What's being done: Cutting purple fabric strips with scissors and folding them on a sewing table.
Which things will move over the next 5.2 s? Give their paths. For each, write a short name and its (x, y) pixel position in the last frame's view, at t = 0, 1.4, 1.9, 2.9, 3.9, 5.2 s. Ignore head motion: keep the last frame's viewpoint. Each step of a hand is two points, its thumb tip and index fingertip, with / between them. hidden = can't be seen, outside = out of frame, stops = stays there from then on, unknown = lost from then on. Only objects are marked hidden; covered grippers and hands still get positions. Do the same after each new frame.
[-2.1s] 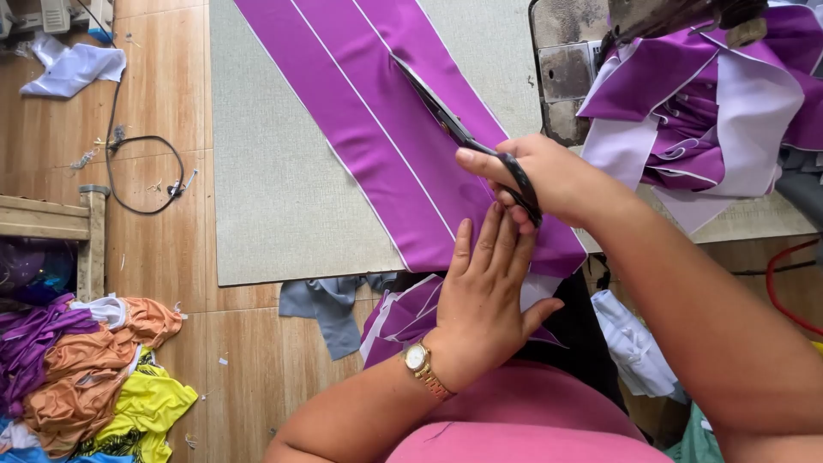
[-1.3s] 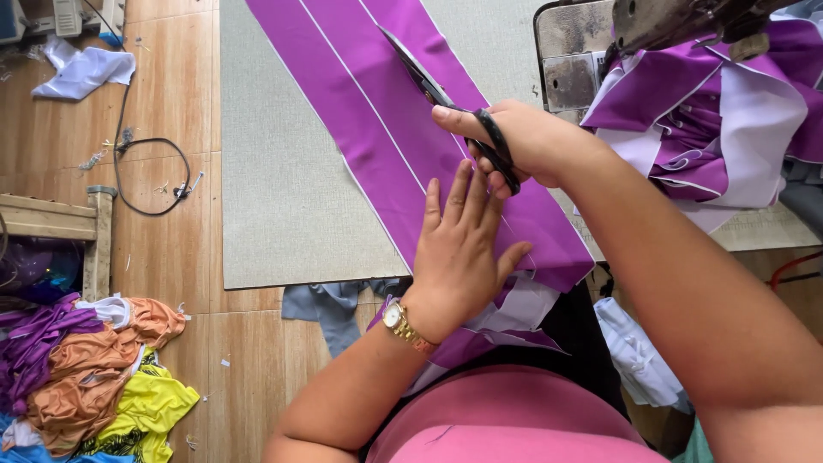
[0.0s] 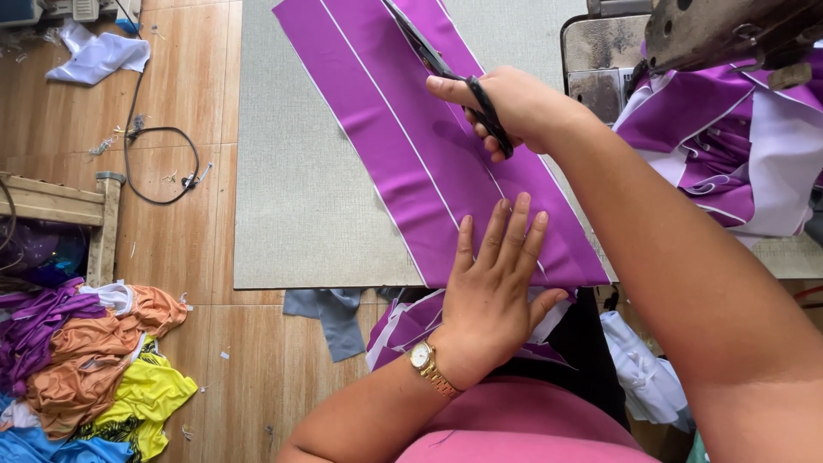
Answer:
black-handled tailor scissors: (446, 75) (427, 27) (421, 24) (492, 82) (605, 324) (582, 334)
purple fabric strip with white lines: (431, 139) (435, 133) (421, 143) (444, 147) (419, 92) (434, 105)
left hand: (564, 291)/(545, 214) (537, 249)/(513, 183) (581, 326)/(583, 320) (469, 176)/(446, 105) (468, 212)/(431, 141) (489, 253)/(451, 170)
right hand: (422, 83)/(470, 117) (401, 33)/(439, 56) (408, 85)/(446, 83) (477, 136)/(508, 154) (623, 381)/(616, 387) (597, 388)/(629, 402)

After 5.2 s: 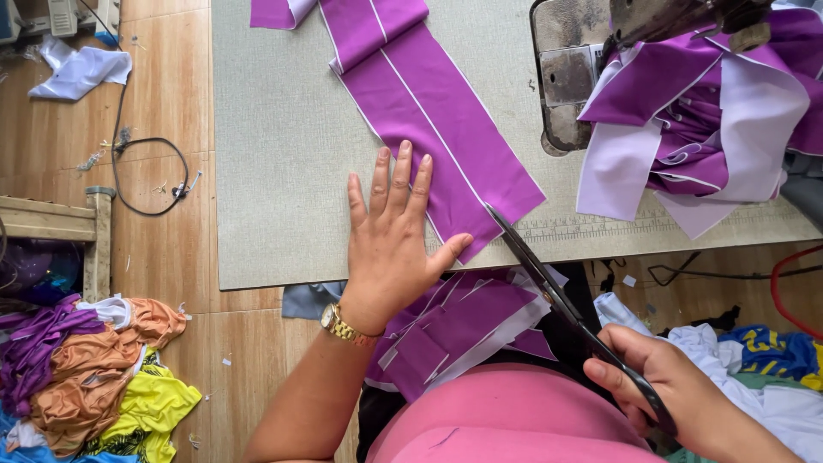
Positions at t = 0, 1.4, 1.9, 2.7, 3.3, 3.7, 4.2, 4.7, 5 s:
black-handled tailor scissors: (570, 313) (571, 304) (573, 294) (556, 266) (547, 242) (538, 220) (521, 202) (500, 173) (498, 168)
purple fabric strip with white lines: (406, 93) (424, 101) (430, 98) (431, 97) (430, 96) (430, 96) (438, 107) stops
left hand: (471, 237)/(427, 156) (516, 305)/(499, 253) (529, 317)/(510, 255) (546, 325)/(538, 262) (554, 330)/(541, 259) (561, 337)/(545, 245) (572, 355)/(555, 266) (571, 357)/(556, 268) (564, 323)/(536, 234)
right hand: (586, 365)/(619, 376) (585, 357)/(611, 373) (586, 343)/(618, 362) (564, 310)/(591, 332) (554, 279)/(590, 302) (543, 251)/(574, 280) (523, 233)/(556, 262) (497, 196)/(531, 222) (499, 191)/(531, 217)

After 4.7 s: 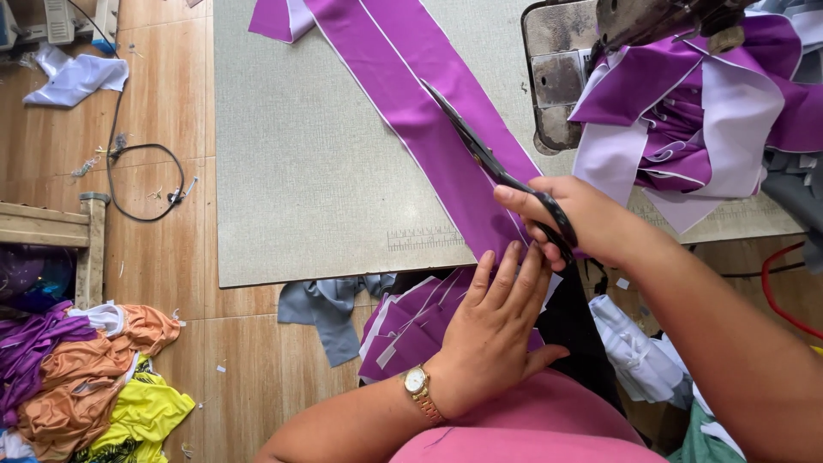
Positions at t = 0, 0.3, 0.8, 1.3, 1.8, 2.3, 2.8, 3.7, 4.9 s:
black-handled tailor scissors: (496, 171) (495, 166) (492, 164) (489, 162) (519, 197) (502, 194) (488, 182) (484, 182) (425, 122)
purple fabric strip with white lines: (435, 109) (435, 112) (437, 113) (439, 115) (429, 118) (427, 127) (426, 128) (426, 131) (417, 135)
left hand: (567, 350)/(551, 263) (560, 316)/(532, 230) (565, 307)/(526, 218) (579, 329)/(534, 235) (570, 322)/(545, 235) (577, 337)/(554, 250) (585, 347)/(557, 264) (570, 314)/(526, 230) (578, 331)/(541, 236)
right hand: (493, 193)/(527, 218) (495, 188)/(526, 213) (491, 182)/(522, 214) (483, 179)/(510, 211) (517, 215)/(545, 245) (501, 224)/(533, 255) (484, 202)/(522, 234) (483, 207)/(523, 233) (416, 140)/(448, 160)

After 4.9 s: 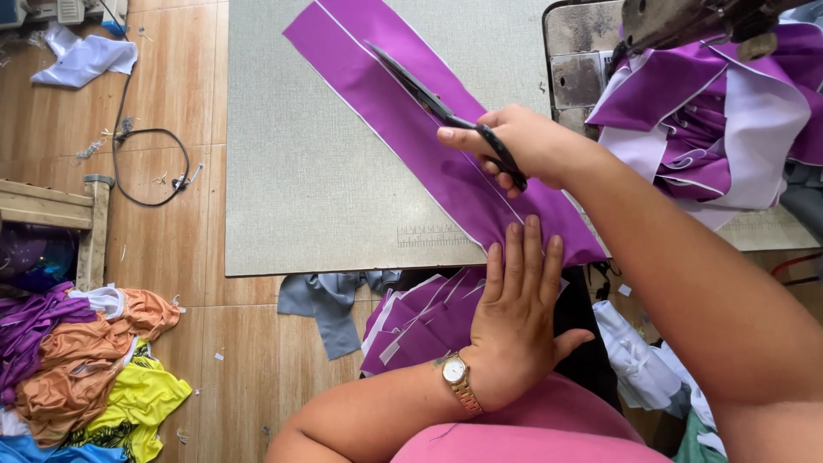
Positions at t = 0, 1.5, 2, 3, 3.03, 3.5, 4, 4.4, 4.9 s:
black-handled tailor scissors: (446, 116) (384, 50) (494, 81) (580, 180) (580, 177) (595, 231) (676, 349) (703, 371) (646, 338)
purple fabric strip with white lines: (435, 129) (442, 127) (434, 162) hidden hidden hidden hidden hidden hidden
bundle of purple and white strips: (428, 322) (428, 322) (428, 322) (500, 328) (492, 325) outside (451, 10) stops
heap of purple and lavender strips: (705, 123) (705, 123) (705, 123) (705, 123) (705, 123) (705, 123) (705, 123) (713, 115) (514, 121)
left hand: (589, 335)/(557, 237) (553, 296)/(567, 243) (493, 313)/(488, 308) (468, 334)/(488, 305) (459, 328)/(478, 296) outside (630, 175)/(651, 181) (733, 163)/(757, 130) (490, 101)/(456, 17)
right hand: (437, 133)/(467, 155) (369, 66)/(413, 90) (479, 112)/(525, 134) (571, 232)/(600, 234) (571, 229)/(599, 233) (593, 300)/(621, 299) (657, 420)/(671, 395) (669, 423)/(698, 401) (627, 389)/(647, 369)

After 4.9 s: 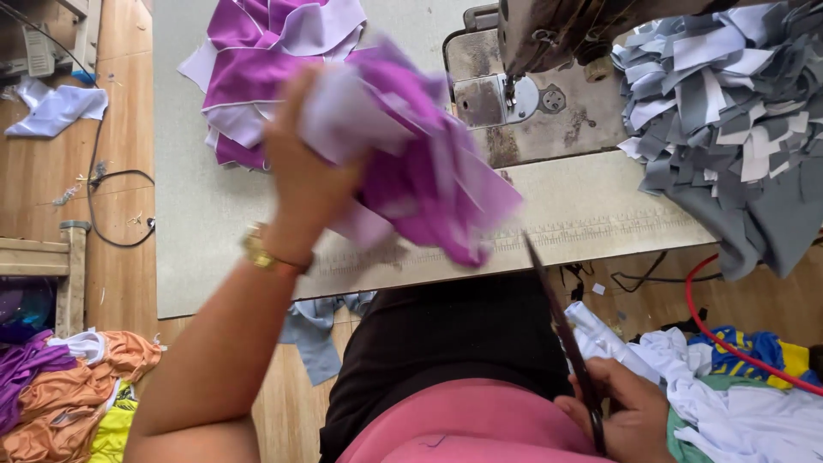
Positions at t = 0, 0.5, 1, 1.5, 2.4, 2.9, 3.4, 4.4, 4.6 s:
black-handled tailor scissors: (568, 345) (495, 185) (477, 176) (475, 169) stops
heap of purple and lavender strips: (401, 152) (276, 89) (283, 93) (277, 88) stops
bundle of gray and white fabric pieces: (723, 116) (723, 116) (723, 116) (723, 116) (723, 116) (662, 184) (491, 326) (496, 286) (484, 327)
left hand: (368, 137)/(318, 67) (328, 108)/(284, 39) (326, 115)/(292, 49) (337, 122)/(296, 25) (270, 119)/(292, 108) (552, 348)/(551, 241) (506, 273)/(478, 289) (494, 277)/(476, 264) (466, 354)/(442, 333)
right hand: (556, 397)/(575, 375) (493, 244)/(532, 230) (486, 250)/(512, 213) (561, 181)/(576, 138) (648, 119)/(771, 85) (713, 248)/(706, 216) (545, 352)/(544, 331) (499, 330)/(502, 325) (547, 379)/(551, 378)

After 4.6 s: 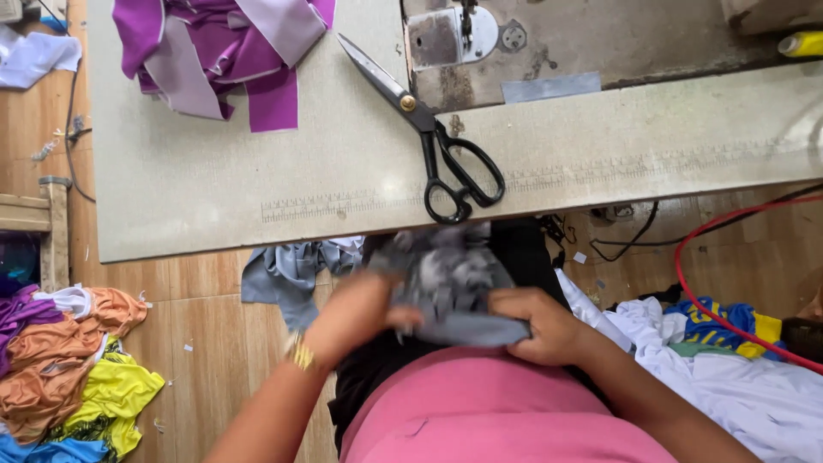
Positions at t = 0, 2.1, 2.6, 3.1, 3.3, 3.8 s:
bundle of gray and white fabric pieces: (444, 286) (420, 293) stops
left hand: (425, 312)/(404, 292) (240, 142)/(256, 145) (240, 144)/(255, 147) (243, 144)/(258, 146) (245, 145)/(259, 147) (244, 141)/(262, 141)

